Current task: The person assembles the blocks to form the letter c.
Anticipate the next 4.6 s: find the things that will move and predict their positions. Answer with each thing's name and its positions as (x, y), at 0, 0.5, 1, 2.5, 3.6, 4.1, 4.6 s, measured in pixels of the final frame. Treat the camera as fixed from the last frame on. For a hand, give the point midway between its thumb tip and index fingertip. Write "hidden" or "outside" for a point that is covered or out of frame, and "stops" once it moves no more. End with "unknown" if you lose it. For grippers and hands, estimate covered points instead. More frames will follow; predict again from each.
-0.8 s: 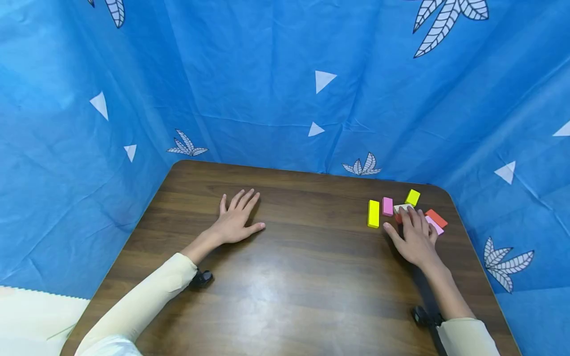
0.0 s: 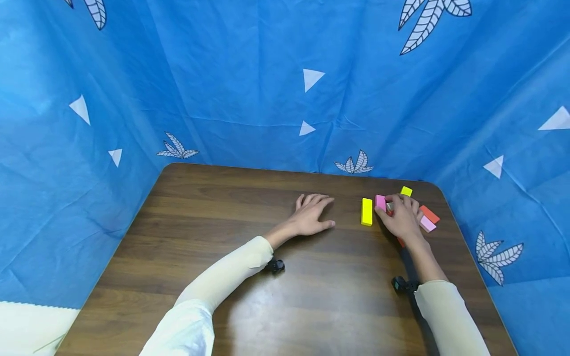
long yellow block: (367, 212) (367, 211) (367, 211) (316, 215) (280, 217) stops
bright pink block: (380, 204) (381, 200) (379, 199) (359, 201) (326, 198) (314, 199) (302, 198)
left hand: (335, 211) (367, 211) (369, 213) (317, 217) (280, 220) stops
right hand: (384, 206) (386, 203) (383, 201) (363, 201) (328, 198) (315, 197) (304, 197)

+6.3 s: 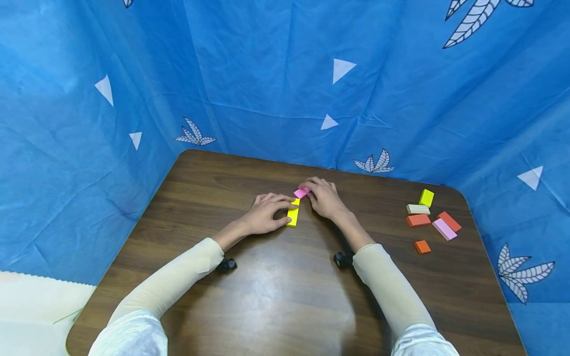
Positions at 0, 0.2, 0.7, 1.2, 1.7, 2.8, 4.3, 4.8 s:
long orange block: (419, 221) (419, 221) (419, 221) (419, 221) (419, 221) (414, 219) (373, 202) (361, 196)
right hand: (302, 191) (302, 191) (329, 190) (383, 207) (422, 221) (419, 221) (376, 203) (364, 196)

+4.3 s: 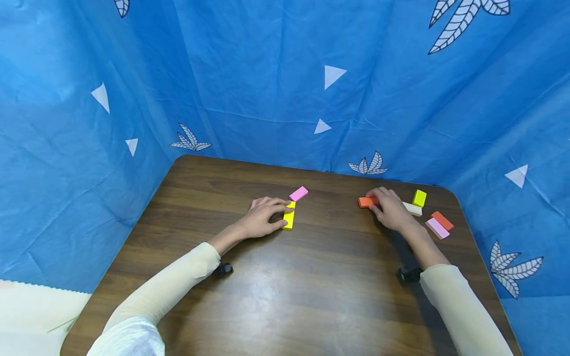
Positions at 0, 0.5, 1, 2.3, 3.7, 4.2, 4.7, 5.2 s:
long orange block: (367, 202) (356, 196) (343, 194) (321, 185) stops
right hand: (370, 202) (359, 196) (344, 193) (321, 185) (314, 186) (336, 187) (370, 193) (406, 202)

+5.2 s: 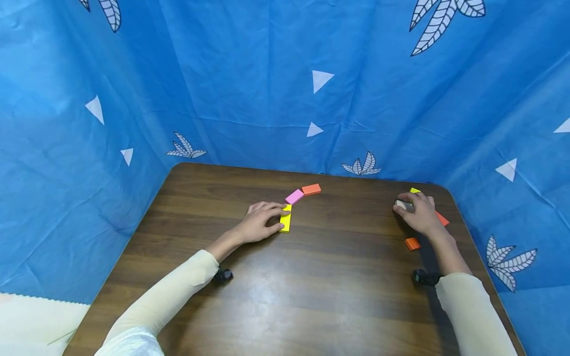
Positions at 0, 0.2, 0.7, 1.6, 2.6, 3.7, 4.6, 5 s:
cream block: (403, 206) (406, 206) (406, 208) (405, 205) (390, 201) (367, 196) (349, 192) (340, 191)
right hand: (399, 201) (411, 205) (415, 211) (414, 209) (397, 203) (374, 197) (355, 192) (347, 191)

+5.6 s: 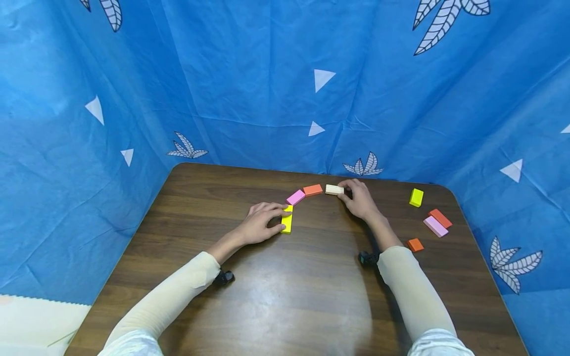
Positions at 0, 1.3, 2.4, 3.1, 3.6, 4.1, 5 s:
pale pink block: (436, 226) (436, 226) (436, 226) (437, 226) (435, 223) (421, 220) (390, 221)
right hand: (340, 190) (338, 190) (425, 212) (443, 229) (442, 229) (425, 225) (393, 225)

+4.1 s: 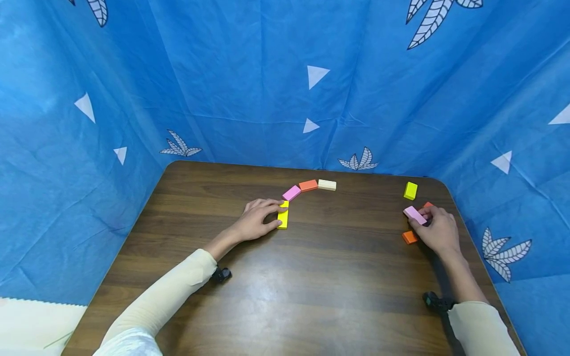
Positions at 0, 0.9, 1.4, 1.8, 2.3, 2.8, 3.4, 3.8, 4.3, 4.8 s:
pale pink block: (415, 216) (384, 216) (368, 220) (354, 224) (333, 229) (319, 229) (303, 231) (293, 236) (290, 238) (288, 238)
right hand: (419, 220) (389, 219) (372, 223) (357, 227) (334, 233) (320, 234) (303, 235) (293, 240) (289, 241) (286, 241)

